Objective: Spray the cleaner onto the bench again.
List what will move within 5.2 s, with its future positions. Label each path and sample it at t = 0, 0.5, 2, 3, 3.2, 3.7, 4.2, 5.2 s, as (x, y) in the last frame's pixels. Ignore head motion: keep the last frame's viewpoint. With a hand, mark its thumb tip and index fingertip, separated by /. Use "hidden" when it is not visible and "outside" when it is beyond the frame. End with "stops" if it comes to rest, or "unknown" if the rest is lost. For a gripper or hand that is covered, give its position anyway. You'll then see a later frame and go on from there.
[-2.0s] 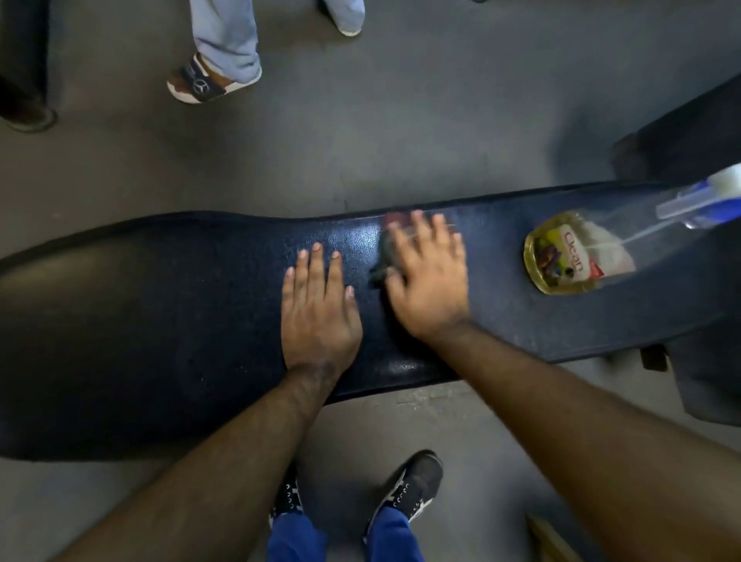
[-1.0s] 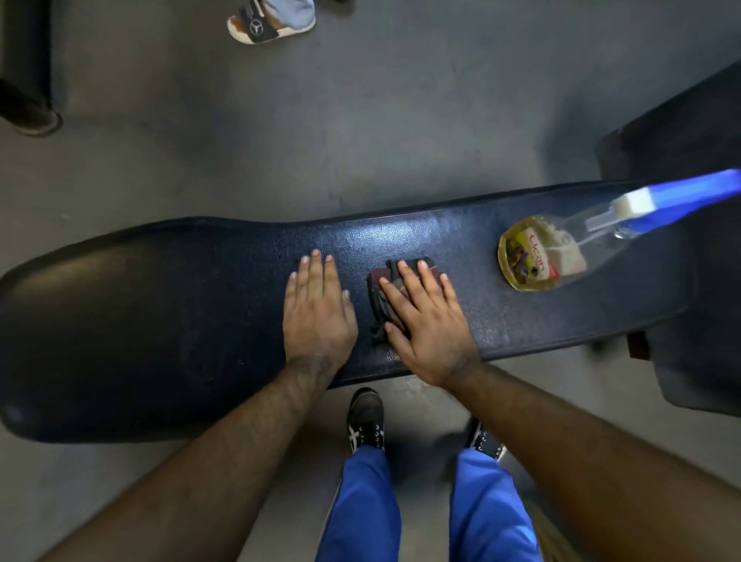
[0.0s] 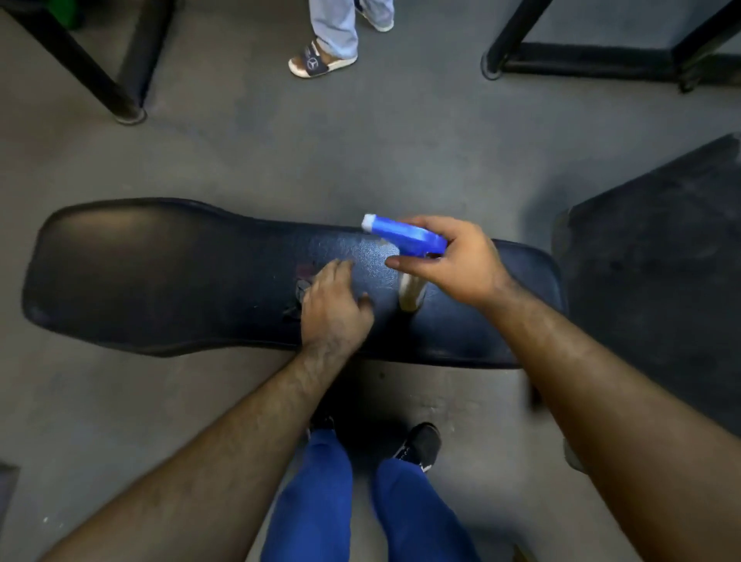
clear spray bottle with blue trigger head: (415, 253) (407, 271) (489, 355) (584, 401) (576, 417) (537, 462) (477, 407) (406, 384)
dark plaid cloth: (308, 290) (304, 289) (323, 298) (323, 298) (323, 298) (323, 298) (323, 298) (332, 293)
left hand: (362, 297)/(348, 265) (354, 286)/(344, 262) (444, 304)/(433, 275) (508, 311)/(493, 279) (509, 310)/(493, 278) (481, 320)/(462, 287) (411, 307)/(391, 280) (340, 304)/(326, 275)
right hand: (387, 259)/(394, 232) (379, 239)/(373, 227) (463, 273)/(475, 285) (571, 318)/(576, 334) (563, 333)/(573, 349) (526, 376)/(535, 394) (468, 330)/(475, 346) (384, 303)/(395, 315)

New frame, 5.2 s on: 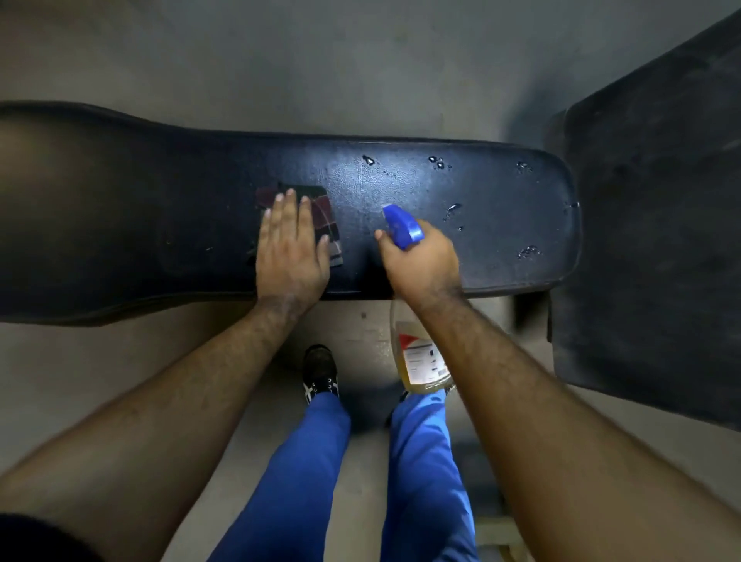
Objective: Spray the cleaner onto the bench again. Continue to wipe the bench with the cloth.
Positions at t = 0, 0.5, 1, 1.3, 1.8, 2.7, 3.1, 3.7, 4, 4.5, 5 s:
clear spray bottle with blue trigger head: (415, 324) (395, 373) (367, 362) (260, 283) (97, 174) (146, 180) (133, 183) stops
dark plaid cloth: (310, 222) (304, 223) (276, 227) (171, 245) (171, 245) (171, 245) (171, 245) (257, 226) (276, 241) (320, 214) (312, 222)
left hand: (322, 235)/(299, 200) (317, 246)/(300, 211) (304, 274)/(304, 251) (272, 311)/(286, 280) (149, 214)/(140, 205) (172, 205)/(164, 201) (209, 253)/(199, 257) (269, 279)/(244, 250) (271, 277)/(247, 249) (281, 258)/(266, 227) (277, 217)/(266, 184)
right hand: (382, 227)/(396, 242) (358, 284)/(374, 295) (329, 274)/(347, 286) (226, 246)/(197, 230) (30, 181)/outside (98, 191)/(86, 151) (241, 237)/(238, 214) (279, 241)/(269, 207) (305, 270)/(284, 237) (334, 233)/(340, 196) (340, 247)/(322, 214)

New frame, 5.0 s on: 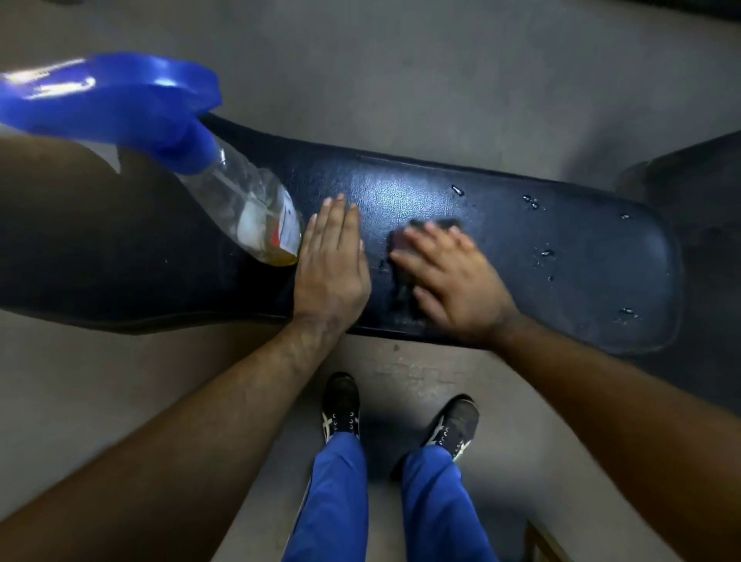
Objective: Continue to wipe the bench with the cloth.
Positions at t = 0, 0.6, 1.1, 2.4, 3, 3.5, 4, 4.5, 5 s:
dark plaid cloth: (417, 257) (403, 174) (426, 218) (524, 267) (527, 183) (586, 191) (572, 300) (633, 271) (669, 192)
left hand: (355, 241)/(349, 204) (362, 243)/(348, 206) (363, 244)/(352, 208) (450, 248)/(442, 211) (451, 245)/(441, 208) (449, 247)/(439, 209) (479, 273)/(480, 238) (531, 253)/(521, 217) (528, 254)/(517, 217)
right hand: (418, 283)/(402, 243) (409, 200)/(399, 167) (408, 263)/(399, 220) (476, 298)/(472, 260) (487, 219)/(475, 184) (536, 222)/(540, 188) (524, 338)/(517, 294) (556, 298)/(562, 256) (601, 222)/(589, 186)

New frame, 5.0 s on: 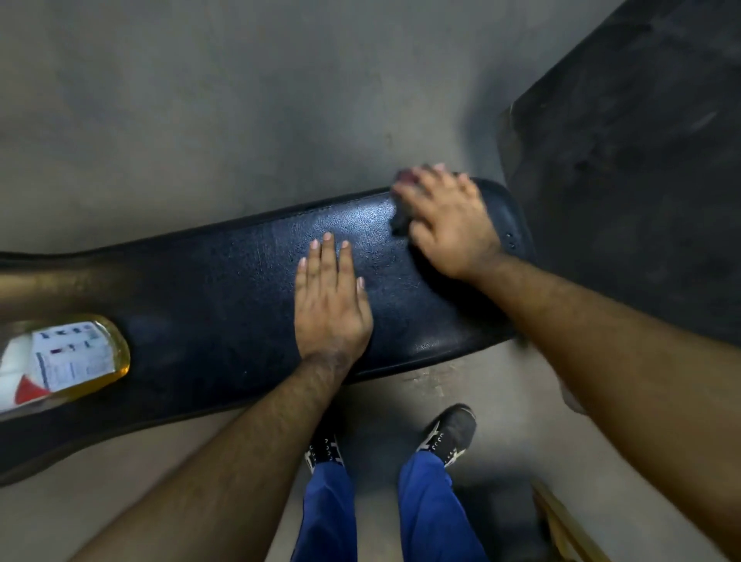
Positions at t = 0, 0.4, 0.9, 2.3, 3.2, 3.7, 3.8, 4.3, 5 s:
dark plaid cloth: (415, 200) (430, 207) (464, 222) (428, 296) (391, 249) (342, 326) (330, 330) (296, 246) (275, 315)
left hand: (355, 280)/(337, 244) (357, 280)/(337, 245) (402, 272)/(381, 235) (352, 275)/(323, 239) (326, 280)/(322, 246) (272, 324)/(258, 292) (262, 325)/(250, 290) (237, 317)/(214, 283) (222, 316)/(208, 286)
right hand: (416, 223)/(403, 184) (419, 238)/(426, 196) (475, 247)/(456, 208) (432, 333)/(413, 285) (393, 268)/(379, 235) (329, 359)/(324, 317) (336, 367)/(316, 333) (288, 272)/(294, 229) (280, 352)/(261, 316)

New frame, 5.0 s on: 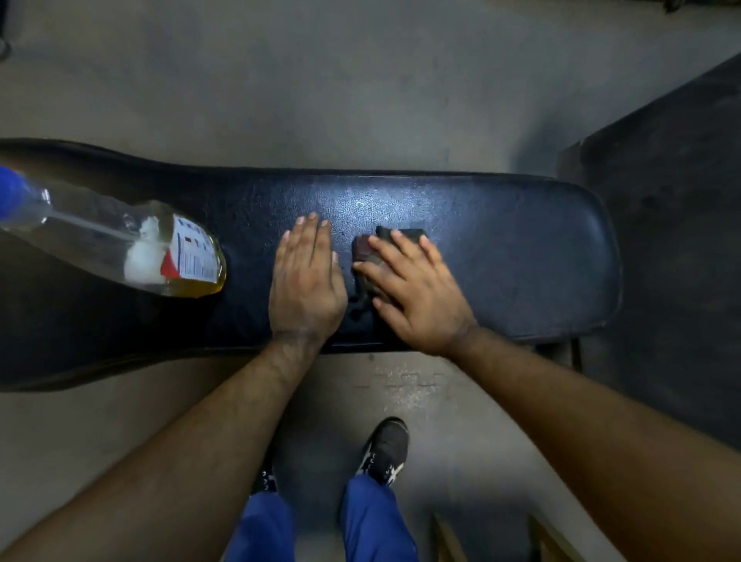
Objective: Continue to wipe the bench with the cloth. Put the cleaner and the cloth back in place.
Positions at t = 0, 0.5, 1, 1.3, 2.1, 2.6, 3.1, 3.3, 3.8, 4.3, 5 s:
clear spray bottle with blue trigger head: (98, 234) (98, 234) (98, 234) (98, 234) (98, 234) (107, 196) outside outside outside (1, 271) outside
dark plaid cloth: (380, 264) (402, 265) (321, 220) (321, 180) (280, 315) (284, 245) (226, 182) (181, 255) (232, 302) (207, 349) outside
left hand: (330, 253)/(319, 222) (289, 304)/(287, 269) (290, 296)/(269, 257) (290, 295)/(270, 256) (213, 347)/(202, 319) (174, 256)/(143, 232) (28, 215)/outside (14, 228)/outside (38, 297)/(15, 270) (62, 358)/(50, 328) outside
right hand: (378, 301)/(363, 263) (385, 289)/(402, 250) (321, 236)/(312, 201) (321, 196)/(319, 162) (264, 357)/(259, 309) (250, 278)/(263, 236) (205, 205)/(225, 164) (173, 294)/(169, 242) (206, 344)/(221, 276) (197, 361)/(188, 341) outside

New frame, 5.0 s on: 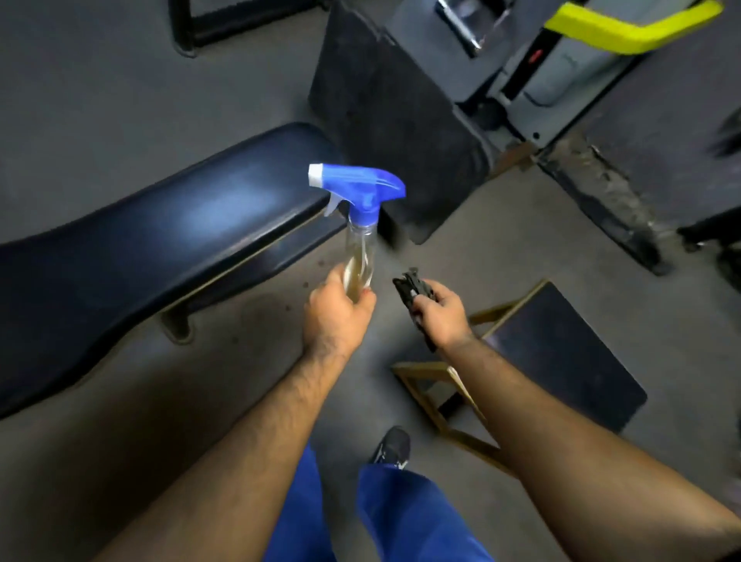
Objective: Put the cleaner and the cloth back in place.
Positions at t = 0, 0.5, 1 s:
clear spray bottle with blue trigger head: (361, 238) (611, 321) (621, 352)
dark plaid cloth: (415, 297) (598, 377) (580, 388)
left hand: (370, 288)/(356, 273) (577, 361)/(556, 351) (577, 373)/(577, 367)
right hand: (417, 304)/(408, 291) (593, 386)/(591, 365) (556, 404)/(573, 379)

